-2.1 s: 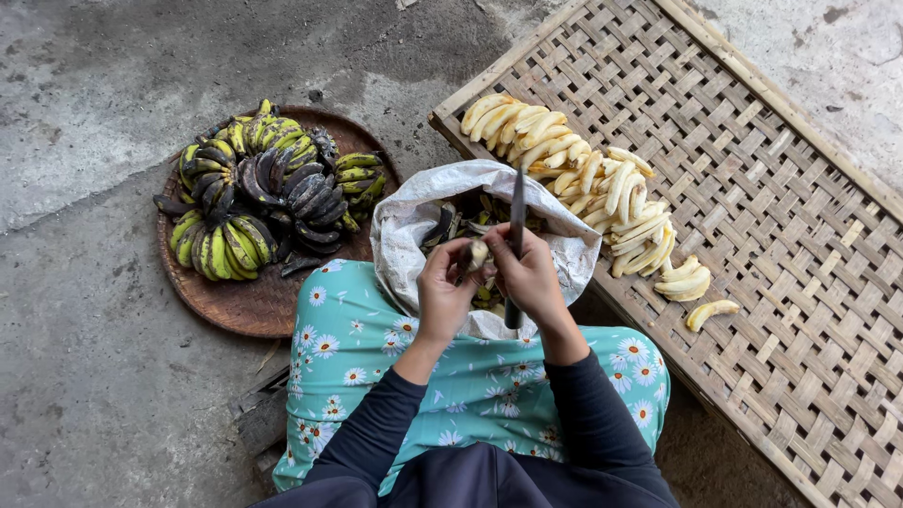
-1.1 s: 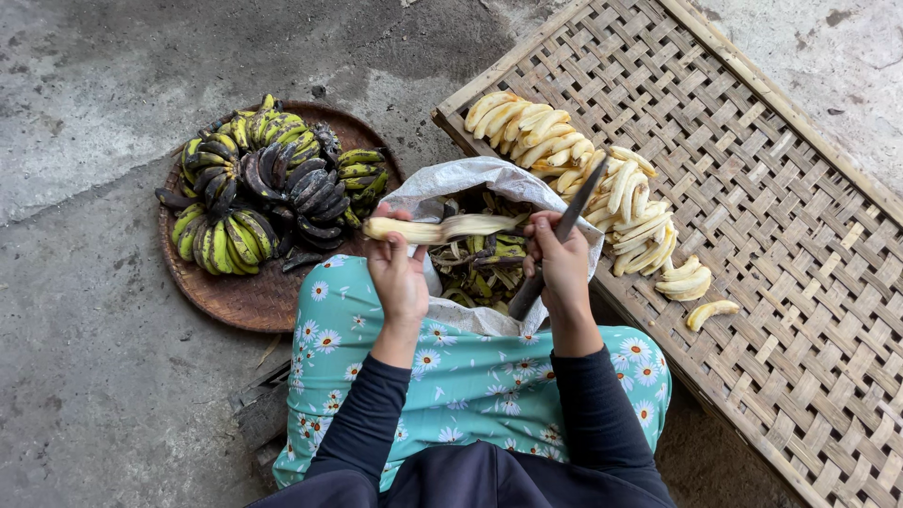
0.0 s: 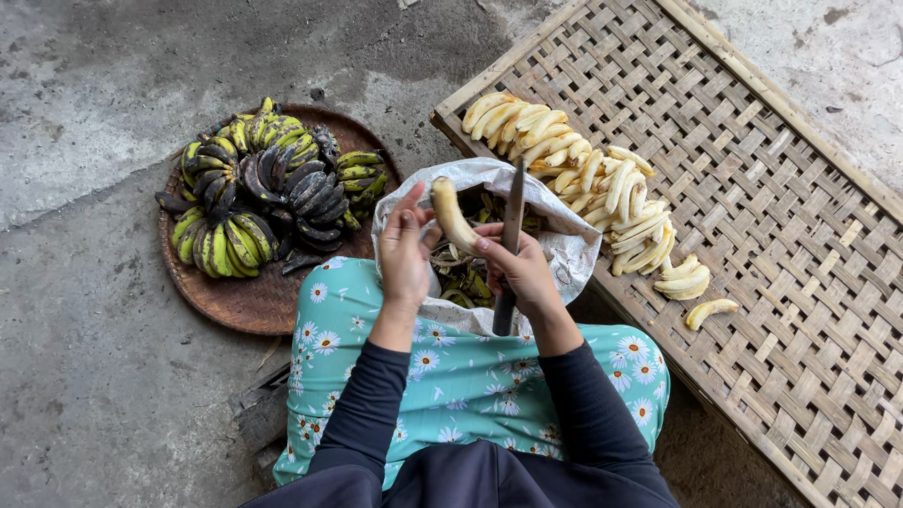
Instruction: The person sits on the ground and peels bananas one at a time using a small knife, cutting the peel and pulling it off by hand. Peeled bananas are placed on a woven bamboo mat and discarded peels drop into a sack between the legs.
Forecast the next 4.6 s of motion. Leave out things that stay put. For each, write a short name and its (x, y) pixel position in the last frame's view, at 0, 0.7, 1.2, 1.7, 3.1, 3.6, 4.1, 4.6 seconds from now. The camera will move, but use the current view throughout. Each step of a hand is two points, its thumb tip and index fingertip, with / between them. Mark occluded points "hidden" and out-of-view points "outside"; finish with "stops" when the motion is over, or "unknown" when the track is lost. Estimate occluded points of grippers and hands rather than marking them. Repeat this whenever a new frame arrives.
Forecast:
small knife with dark handle: (511, 240) (538, 237) (508, 237) (507, 249) hidden (566, 273) (535, 234) (469, 268)
small ripe banana: (451, 217) (482, 198) (448, 213) (473, 233) (456, 239) (450, 230) (468, 230) (421, 205)
long banana peel: hidden hidden hidden hidden (505, 221) (561, 215) (564, 237) (564, 237)
left hand: (411, 211)/(418, 187) (455, 226)/(454, 197) (470, 217)/(456, 198) (481, 243)/(484, 207) (463, 239)/(465, 210) (454, 258)/(456, 217) (431, 219)/(435, 204) (371, 173)/(391, 157)
right hand: (478, 241)/(473, 234) (508, 226)/(505, 221) (476, 247)/(487, 221) (486, 235)/(487, 217) (529, 217)/(526, 213) (555, 214)/(551, 190) (492, 240)/(500, 214) (481, 281)/(472, 228)

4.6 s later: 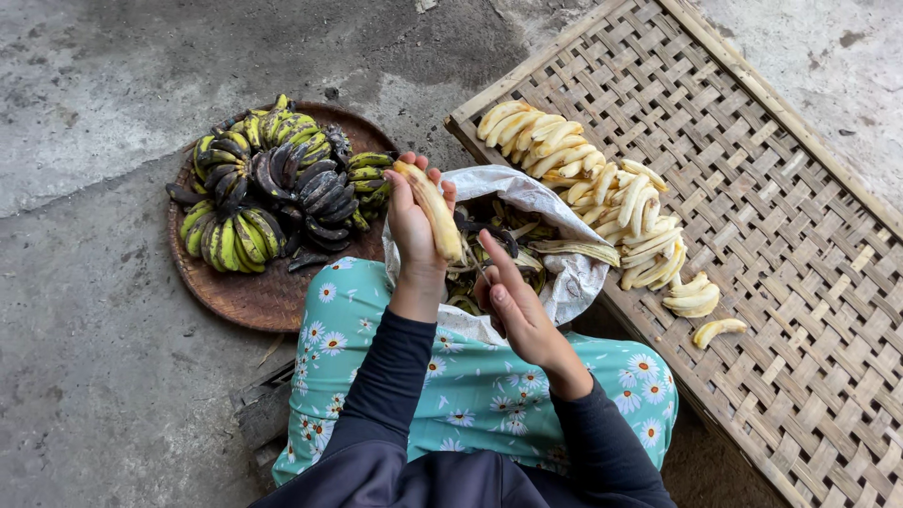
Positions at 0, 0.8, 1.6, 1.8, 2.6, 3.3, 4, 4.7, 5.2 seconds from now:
small knife with dark handle: (483, 277) (474, 283) hidden hidden (487, 285) (502, 262) (541, 253) (572, 246) (587, 236)
small ripe banana: (435, 210) (444, 220) (483, 267) (487, 277) (460, 263) (459, 285) (435, 260) (530, 93) (518, 109)
long banana peel: (576, 250) (576, 250) (576, 250) (576, 250) (576, 250) (576, 250) (560, 241) hidden hidden
left hand: (387, 176)/(408, 161) (391, 175)/(416, 168) (438, 210)/(467, 206) (446, 218)/(473, 211) (426, 212)/(489, 190) (439, 224)/(497, 213) (417, 210)/(443, 208) (540, 103)/(543, 81) (592, 147)/(594, 136)
right hand: (495, 290)/(487, 236) (478, 291)/(476, 242) (492, 267)/(485, 222) (485, 263)/(481, 218) (486, 305)/(478, 246) (503, 281)/(495, 235) (548, 250)/(558, 208) (569, 262)/(566, 235) (566, 237)/(572, 231)

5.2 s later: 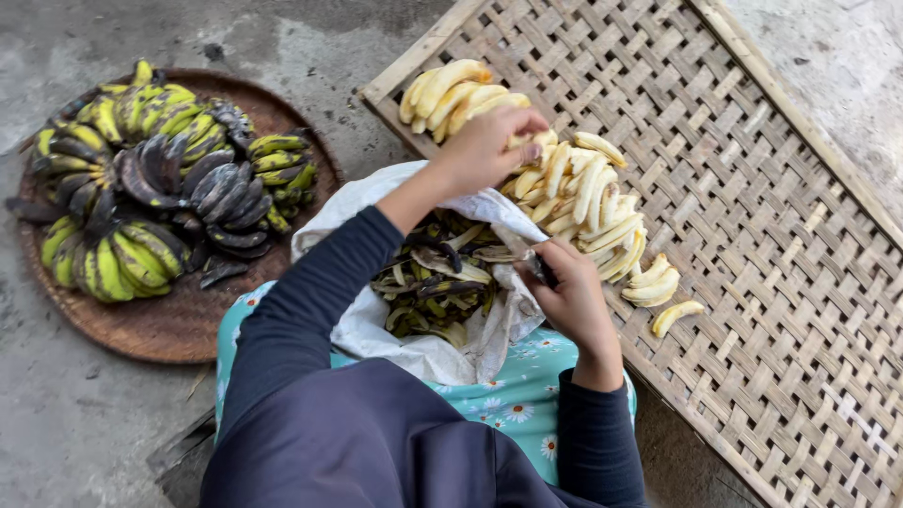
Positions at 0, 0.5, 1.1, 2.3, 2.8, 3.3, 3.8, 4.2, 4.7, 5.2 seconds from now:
small knife with dark handle: (539, 265) (546, 247) (560, 267) (380, 308) (412, 321) (462, 303) (461, 297) (410, 345) (406, 344) (444, 314)
small ripe banana: (223, 271) (214, 267) (204, 263) (350, 238) (389, 262) (410, 280) (307, 213) (382, 242) (378, 248) (423, 332)
left hand: (540, 145)/(542, 129) (115, 198)/(106, 198) (192, 248)/(159, 226) (322, 282)/(297, 252) (398, 319)/(388, 290) (411, 307)/(402, 312) (305, 240)/(235, 216) (368, 272)/(357, 241) (370, 283)/(381, 255) (403, 404)/(432, 346)
right hand: (515, 267)/(522, 258) (536, 268)/(550, 242) (538, 268)/(550, 262) (385, 327)/(395, 257) (416, 334)/(431, 288) (479, 287)/(448, 283) (459, 290)/(472, 240) (410, 355)/(413, 305) (406, 356)/(406, 308) (486, 257)/(485, 213)

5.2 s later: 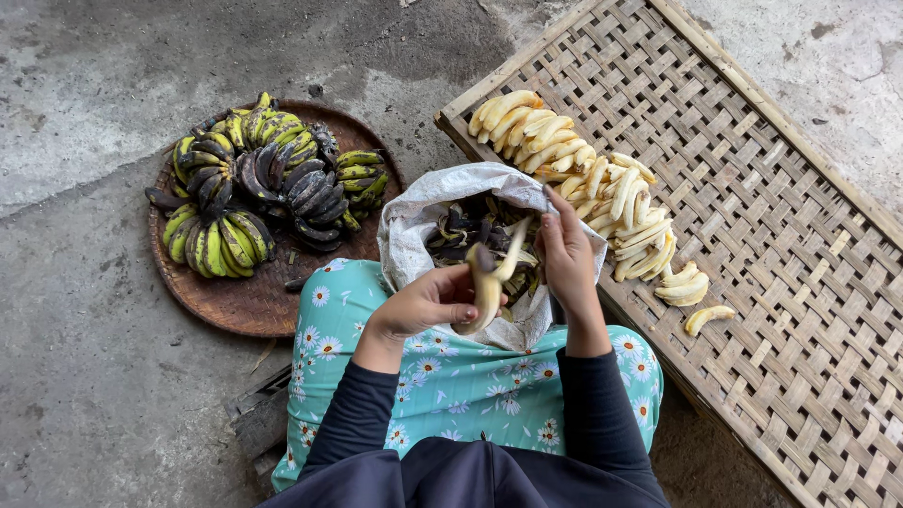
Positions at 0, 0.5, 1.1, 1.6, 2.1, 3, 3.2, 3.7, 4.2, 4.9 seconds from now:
small knife with dark handle: (512, 250) (535, 240) (542, 243) (508, 257) (504, 262) (491, 276) (521, 252) (522, 245) (523, 238) (513, 238)
small ripe banana: (483, 291) (483, 270) (477, 257) (454, 245) (450, 245) (461, 254) (467, 275) (459, 255) (461, 238) (441, 226)
left hand: (477, 315)/(500, 277) (482, 285)/(494, 264) (460, 244)/(455, 224) (428, 224)/(438, 210) (422, 226)/(435, 206) (444, 214)/(472, 204) (457, 230)/(487, 228) (445, 226)/(456, 205) (445, 220)/(445, 195) (406, 194)/(419, 171)
right hand: (544, 215)/(544, 183) (503, 248)/(505, 241) (515, 243)/(509, 245) (477, 279)/(483, 245) (473, 282)/(475, 262) (471, 281)/(478, 272) (509, 250)/(506, 244) (525, 226)/(529, 210) (489, 241)/(495, 235) (488, 246)/(495, 220)

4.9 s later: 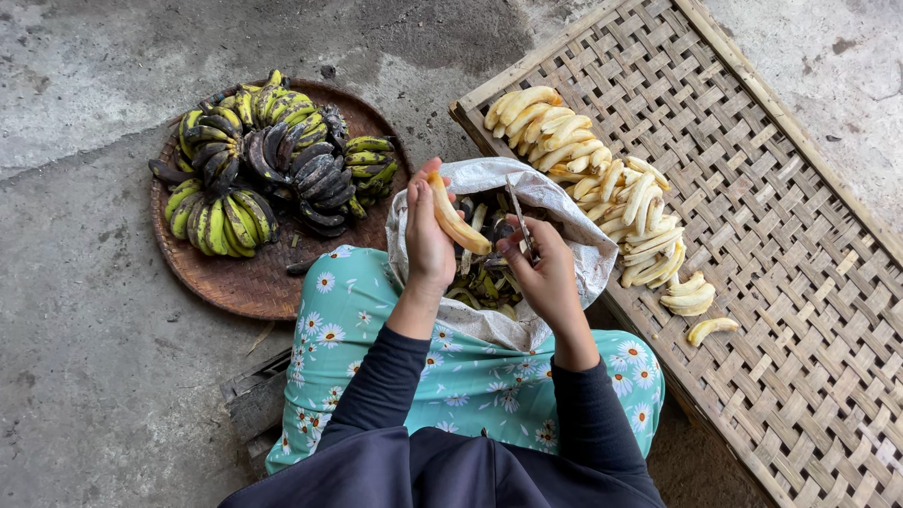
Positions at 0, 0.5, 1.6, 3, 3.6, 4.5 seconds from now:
small knife with dark handle: (526, 237) hidden (472, 268) (558, 267) (636, 206) (580, 203)
small ripe banana: (453, 220) (481, 251) (441, 216) (493, 241) (554, 89) (539, 108)
left hand: (420, 185)/(435, 162) (475, 209)/(489, 188) (396, 181)/(414, 171) (504, 202)/(513, 191) (580, 93)/(577, 75) (277, 163)/(287, 188)
right hand: (501, 243)/(510, 217) (524, 228)/(530, 227) (478, 281)/(475, 235) (523, 237)/(536, 188) (625, 217)/(668, 184) (576, 209)/(596, 186)

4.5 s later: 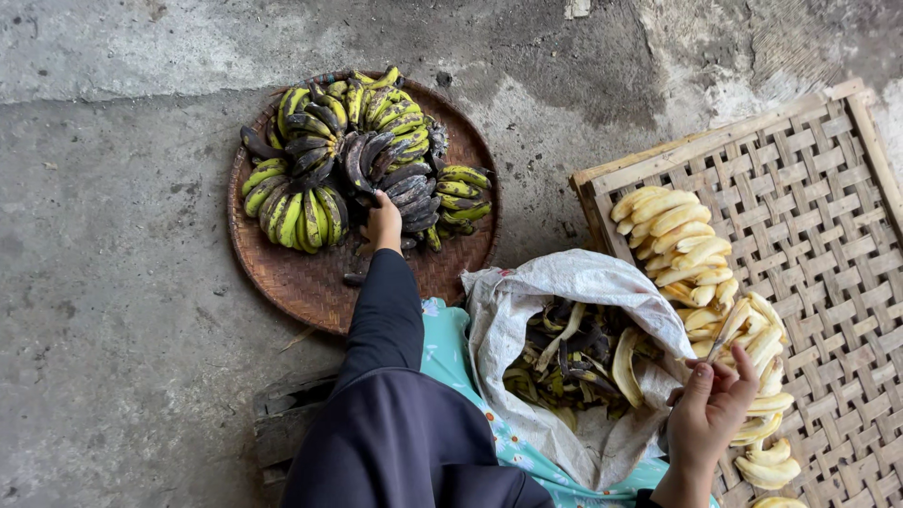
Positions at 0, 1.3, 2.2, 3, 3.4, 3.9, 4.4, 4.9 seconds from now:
small knife with dark handle: (708, 360) (698, 355) (679, 365) (680, 371) (649, 394) (666, 406) (680, 432) (658, 421)
bunch of blackened bananas: (392, 181) (433, 130) (445, 181) (456, 192) (473, 246) stops
small black-skinned banana: hidden hidden hidden (456, 185) (638, 351) (667, 412) (641, 398) (637, 381)
left hand: (376, 182)/(374, 204) (434, 147)/(438, 127) (499, 208)/(500, 196) (448, 150)/(465, 161) (631, 358)/(646, 333) (652, 409)/(679, 392) (643, 388)/(659, 386) (638, 375)/(650, 368)
right hand: (703, 368)/(734, 349) (691, 370)/(708, 348) (675, 382)/(694, 355) (673, 388)/(694, 359) (642, 410)/(683, 369) (661, 423)/(690, 396) (720, 410)/(676, 399) (698, 401)/(656, 394)

